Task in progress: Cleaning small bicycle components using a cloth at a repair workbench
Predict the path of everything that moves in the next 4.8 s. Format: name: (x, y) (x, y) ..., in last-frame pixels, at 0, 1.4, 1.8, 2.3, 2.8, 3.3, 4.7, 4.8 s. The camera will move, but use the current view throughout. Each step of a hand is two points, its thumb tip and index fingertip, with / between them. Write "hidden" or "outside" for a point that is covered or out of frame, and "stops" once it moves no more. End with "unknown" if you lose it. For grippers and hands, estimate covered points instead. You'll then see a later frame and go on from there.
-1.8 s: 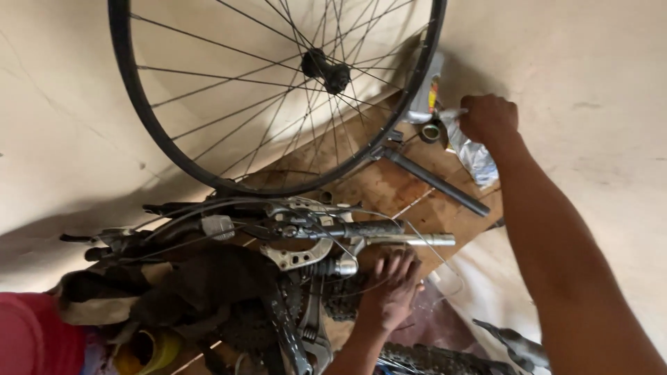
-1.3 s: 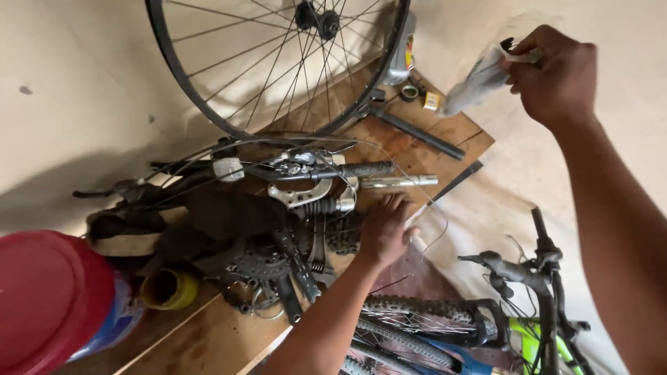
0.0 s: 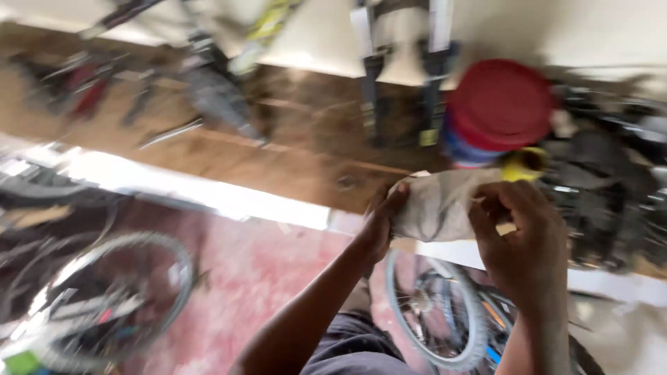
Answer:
clear plastic bag of parts: (441, 206) (252, 162) (253, 152) (232, 139) (233, 134) (233, 140) (230, 152) (228, 149)
black gear shifter lever: hidden hidden hidden (325, 141) (363, 135) stops
left hand: (403, 187)/(408, 186) (243, 154)/(235, 136) (237, 156)/(219, 136) (219, 144)/(209, 132) (243, 165)/(237, 127) (237, 165)/(235, 136) (207, 141)/(209, 144) (210, 137)/(212, 140)
right hand: (478, 208)/(474, 205) (287, 173)/(292, 169) (289, 160)/(299, 156) (332, 134)/(334, 142) (336, 128)/(345, 142) (284, 139)/(287, 136) (274, 167)/(272, 170) (272, 166)/(271, 169)

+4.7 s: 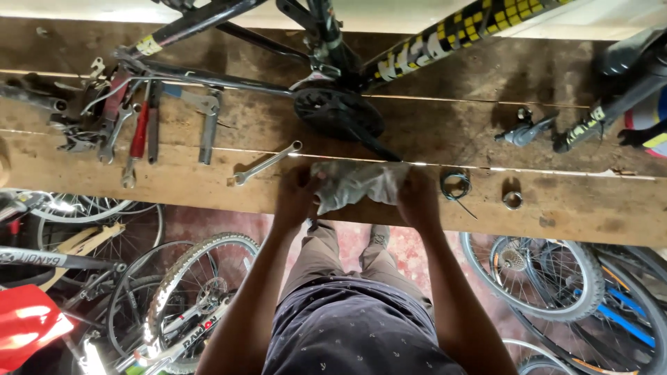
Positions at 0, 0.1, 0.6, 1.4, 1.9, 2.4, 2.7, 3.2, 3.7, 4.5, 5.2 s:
clear plastic bag of parts: (357, 184) (364, 186) (425, 184) (402, 192) (366, 188) (371, 188) (367, 187) (350, 184) stops
left hand: (324, 174)/(317, 170) (335, 173)/(329, 171) (418, 177)/(403, 166) (375, 178)/(359, 172) (349, 185)/(328, 163) (367, 198)/(350, 159) (391, 208)/(374, 176) (378, 195)/(371, 187) (352, 193)/(348, 184) (361, 201)/(360, 192) (357, 192)/(361, 180)
right hand: (405, 187)/(402, 190) (410, 191)/(408, 194) (444, 173)/(435, 175) (464, 193)/(461, 194) (416, 196)/(408, 185) (418, 200)/(415, 198) (391, 211)/(386, 203) (395, 202)/(387, 197) (370, 208)/(373, 198) (462, 198)/(460, 200) (380, 204)/(378, 204)

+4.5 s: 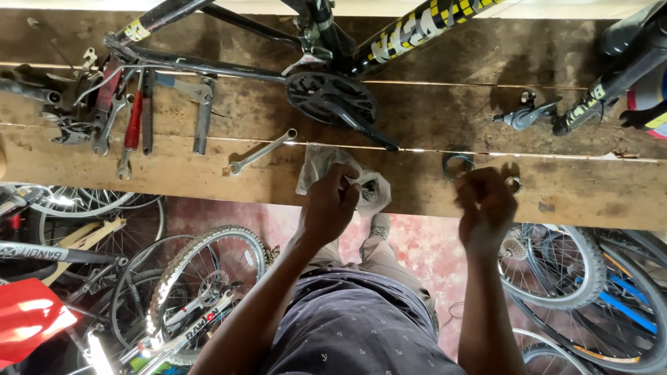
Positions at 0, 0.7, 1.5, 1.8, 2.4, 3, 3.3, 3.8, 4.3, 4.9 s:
clear plastic bag of parts: (344, 179) (342, 175) (358, 174) (352, 177) (349, 173) (353, 173) (353, 173) (350, 168) (356, 163) (360, 163)
small grey metal part: hidden hidden hidden hidden hidden hidden hidden (376, 155) (415, 177) (416, 178)
left hand: (356, 187)/(354, 177) (350, 177)/(355, 165) (315, 176)/(309, 159) (321, 179)/(319, 161) (337, 171)/(337, 152) (344, 165)/(347, 155) (343, 166)/(345, 163) (326, 156)/(327, 159) (326, 159)/(330, 149) (365, 160)/(354, 148)
right hand: (457, 181)/(456, 183) (375, 190)/(373, 190) (401, 184)/(401, 176) (389, 185)/(389, 189) (367, 173)/(368, 180) (369, 171)/(371, 174) (370, 171)/(372, 178) (387, 159)/(381, 161) (423, 171)/(421, 170) (427, 176)/(427, 174)

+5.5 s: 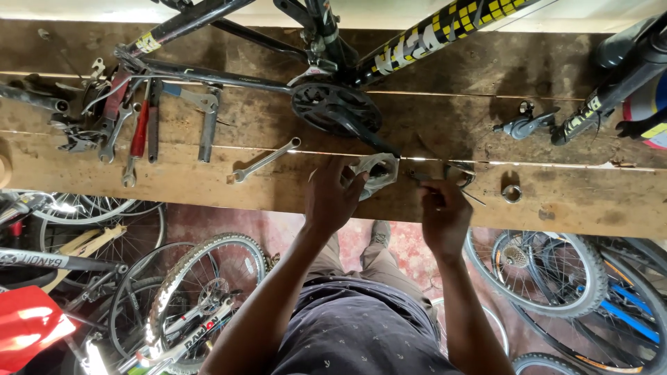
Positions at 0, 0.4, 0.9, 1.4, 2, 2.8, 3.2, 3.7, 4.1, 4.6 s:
clear plastic bag of parts: (367, 174) (356, 174) (364, 176) (370, 175) (357, 180) (366, 181) (365, 179) (367, 181) (362, 180) (350, 180)
small white tube: hidden hidden hidden hidden hidden hidden (430, 173) (479, 167) (464, 170) (467, 179)
left hand: (366, 175)/(357, 163) (361, 177)/(358, 161) (361, 193)/(356, 171) (340, 188)/(343, 169) (347, 185)/(350, 181) (345, 185)/(345, 180) (351, 188)/(354, 172) (387, 188)/(370, 170) (382, 188)/(372, 171) (364, 192)/(361, 171)
right hand: (426, 192)/(425, 184) (371, 174)/(371, 174) (390, 182)/(390, 178) (429, 175)/(433, 166) (359, 182)/(363, 186) (395, 185)/(400, 183) (438, 186)/(442, 181) (480, 180)/(486, 179) (455, 178)/(456, 177) (373, 193)/(375, 195)

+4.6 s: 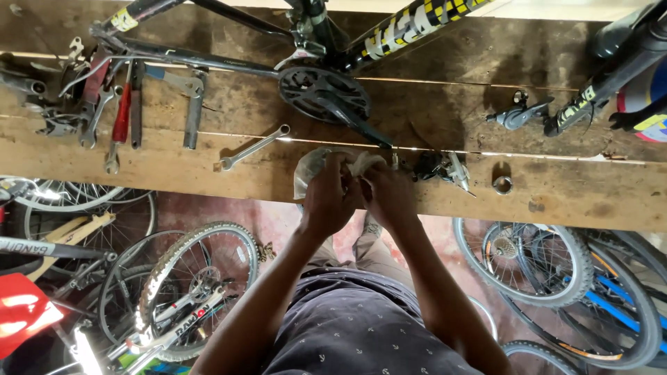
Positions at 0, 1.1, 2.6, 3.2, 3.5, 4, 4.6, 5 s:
flat blue tool: hidden hidden hidden hidden (367, 167) (454, 155) (453, 142) (453, 142)
left hand: (353, 182)/(349, 161) (326, 184)/(310, 171) (319, 165)/(309, 160) (364, 173)/(355, 156) (344, 166)/(340, 157) stops
right hand: (362, 183)/(365, 185) (374, 185)/(384, 193) (375, 180)/(375, 188) (370, 165)/(375, 161) (389, 164)/(391, 164) (472, 160)/(476, 158) (364, 173)/(377, 169) (382, 170)/(390, 171)

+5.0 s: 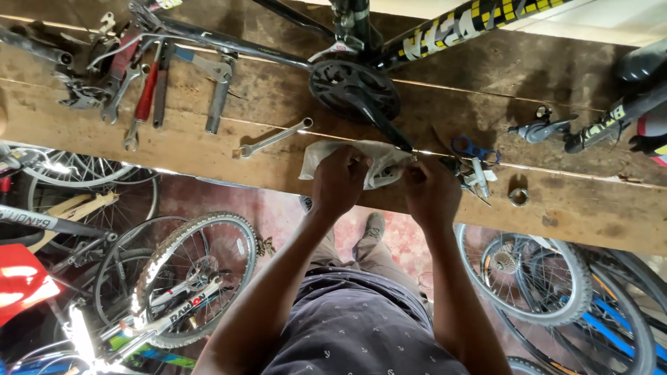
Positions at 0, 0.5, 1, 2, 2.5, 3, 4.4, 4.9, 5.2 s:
clear plastic bag of parts: (360, 164) (355, 163) (358, 162) (352, 165) (350, 167) (345, 161) (350, 153) (354, 154) (345, 159)
left hand: (366, 159)/(361, 159) (385, 155)/(400, 172) (362, 154)/(365, 165) (338, 153)/(325, 153) (328, 164)/(321, 167) (339, 157)/(329, 168) (363, 139)/(385, 143) (352, 139)/(362, 150) (308, 149)/(307, 164)
right hand: (402, 171)/(410, 173) (412, 182)/(408, 177) (403, 174)/(396, 170) (370, 169)/(367, 164) (374, 178)/(381, 191) (364, 164)/(369, 175) (419, 168)/(404, 170) (415, 160)/(418, 155) (374, 170)/(369, 167)

